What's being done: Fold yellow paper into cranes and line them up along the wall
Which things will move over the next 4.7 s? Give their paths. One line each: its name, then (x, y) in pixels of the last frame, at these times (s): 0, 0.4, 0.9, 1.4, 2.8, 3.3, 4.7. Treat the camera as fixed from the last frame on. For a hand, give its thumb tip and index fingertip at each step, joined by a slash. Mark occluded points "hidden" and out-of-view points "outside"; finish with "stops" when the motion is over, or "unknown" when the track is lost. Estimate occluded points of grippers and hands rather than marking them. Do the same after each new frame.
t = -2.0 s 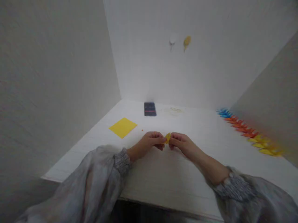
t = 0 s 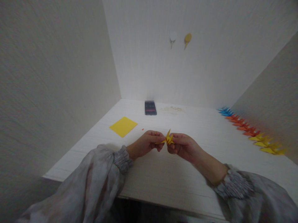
left hand: (166, 138)/(163, 143) (165, 138)/(160, 144) (165, 140)/(161, 144) (165, 137)/(160, 144) (165, 139)/(161, 143) (168, 143)/(169, 138) (169, 143)/(166, 138)
right hand: (172, 138)/(172, 142) (172, 139)/(172, 142) (175, 138)/(174, 141) (176, 136)/(176, 141) (177, 135)/(177, 139) (171, 135)/(171, 141) (174, 135)/(171, 130)

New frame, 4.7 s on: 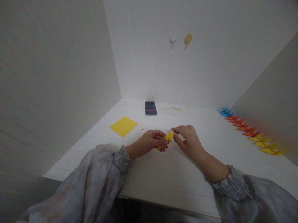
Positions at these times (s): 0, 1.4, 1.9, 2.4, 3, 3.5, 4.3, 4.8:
yellow paper crane: (169, 138) (164, 136) (164, 136) (166, 135) (166, 136) (164, 144) (164, 148) (165, 152)
left hand: (169, 143)/(166, 138) (168, 138)/(164, 138) (168, 138)/(164, 137) (168, 142)/(162, 130) (167, 137)/(164, 131) (163, 132)/(161, 140) (164, 133)/(161, 142) (167, 140)/(163, 145)
right hand: (174, 135)/(171, 130) (173, 136)/(170, 133) (172, 137)/(170, 133) (171, 135)/(172, 137) (169, 136)/(169, 137) (167, 143)/(165, 143) (167, 146)/(164, 147) (168, 150)/(164, 151)

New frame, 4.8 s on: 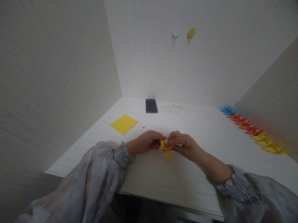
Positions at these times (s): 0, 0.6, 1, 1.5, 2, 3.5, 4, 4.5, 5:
yellow paper crane: (166, 149) (167, 133) (166, 134) (167, 134) (168, 136) (169, 130) (163, 136) (163, 139) (164, 140)
left hand: (168, 137)/(163, 142) (164, 129)/(160, 135) (166, 129)/(161, 136) (164, 129)/(161, 134) (164, 130)/(162, 136) (160, 124)/(162, 125) (166, 130)/(166, 133) (168, 135)/(169, 137) (169, 137)/(170, 138)
right hand: (169, 148)/(165, 148) (172, 130)/(171, 131) (170, 135)/(171, 139) (171, 135)/(173, 139) (173, 138)/(172, 141) (173, 131)/(170, 136) (167, 134)/(164, 143) (171, 134)/(168, 132) (171, 134)/(169, 135)

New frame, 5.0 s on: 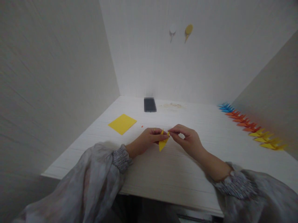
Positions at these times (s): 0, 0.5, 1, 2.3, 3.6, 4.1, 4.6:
yellow paper crane: (163, 140) (163, 139) (165, 136) (169, 131) (292, 156) (288, 155) (287, 154)
left hand: (169, 137)/(169, 138) (169, 135)/(169, 138) (166, 134)/(164, 127) (164, 131)/(159, 122) (168, 134)/(167, 128) stops
right hand: (171, 133)/(168, 134) (172, 134)/(168, 130) (171, 133)/(169, 134) (173, 130)/(172, 131) outside outside outside

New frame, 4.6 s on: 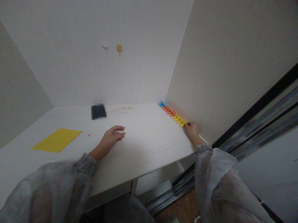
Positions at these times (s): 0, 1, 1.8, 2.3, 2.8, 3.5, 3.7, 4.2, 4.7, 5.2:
yellow paper crane: (183, 125) (183, 124) (183, 124) (150, 122) (127, 130) (130, 134) (130, 136) stops
left hand: (125, 133)/(124, 129) (126, 133)/(125, 129) (126, 133)/(125, 129) (126, 131)/(127, 130) (127, 132)/(127, 127) (129, 137)/(131, 134) (130, 138)/(131, 134) (131, 141)/(132, 137) stops
right hand: (185, 123)/(186, 124) (185, 124)/(185, 125) (186, 123)/(187, 121) (153, 121)/(152, 121) (132, 127)/(130, 125) (132, 132)/(133, 131) (132, 133)/(131, 132) (132, 136)/(133, 136) (132, 136)/(132, 137) (131, 134)/(132, 137)

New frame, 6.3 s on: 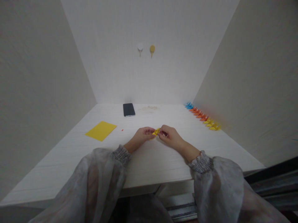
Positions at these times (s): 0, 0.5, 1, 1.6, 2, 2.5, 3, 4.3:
yellow paper crane: (156, 132) (169, 127) (212, 128) (217, 131) (218, 131) (217, 131) (218, 130) (190, 127)
right hand: (159, 135)/(160, 136) (173, 127)/(174, 130) (216, 129)/(216, 130) (223, 132)/(223, 132) (223, 131)/(223, 132) (221, 131)/(223, 133) (222, 131)/(223, 132) (195, 125)/(194, 127)

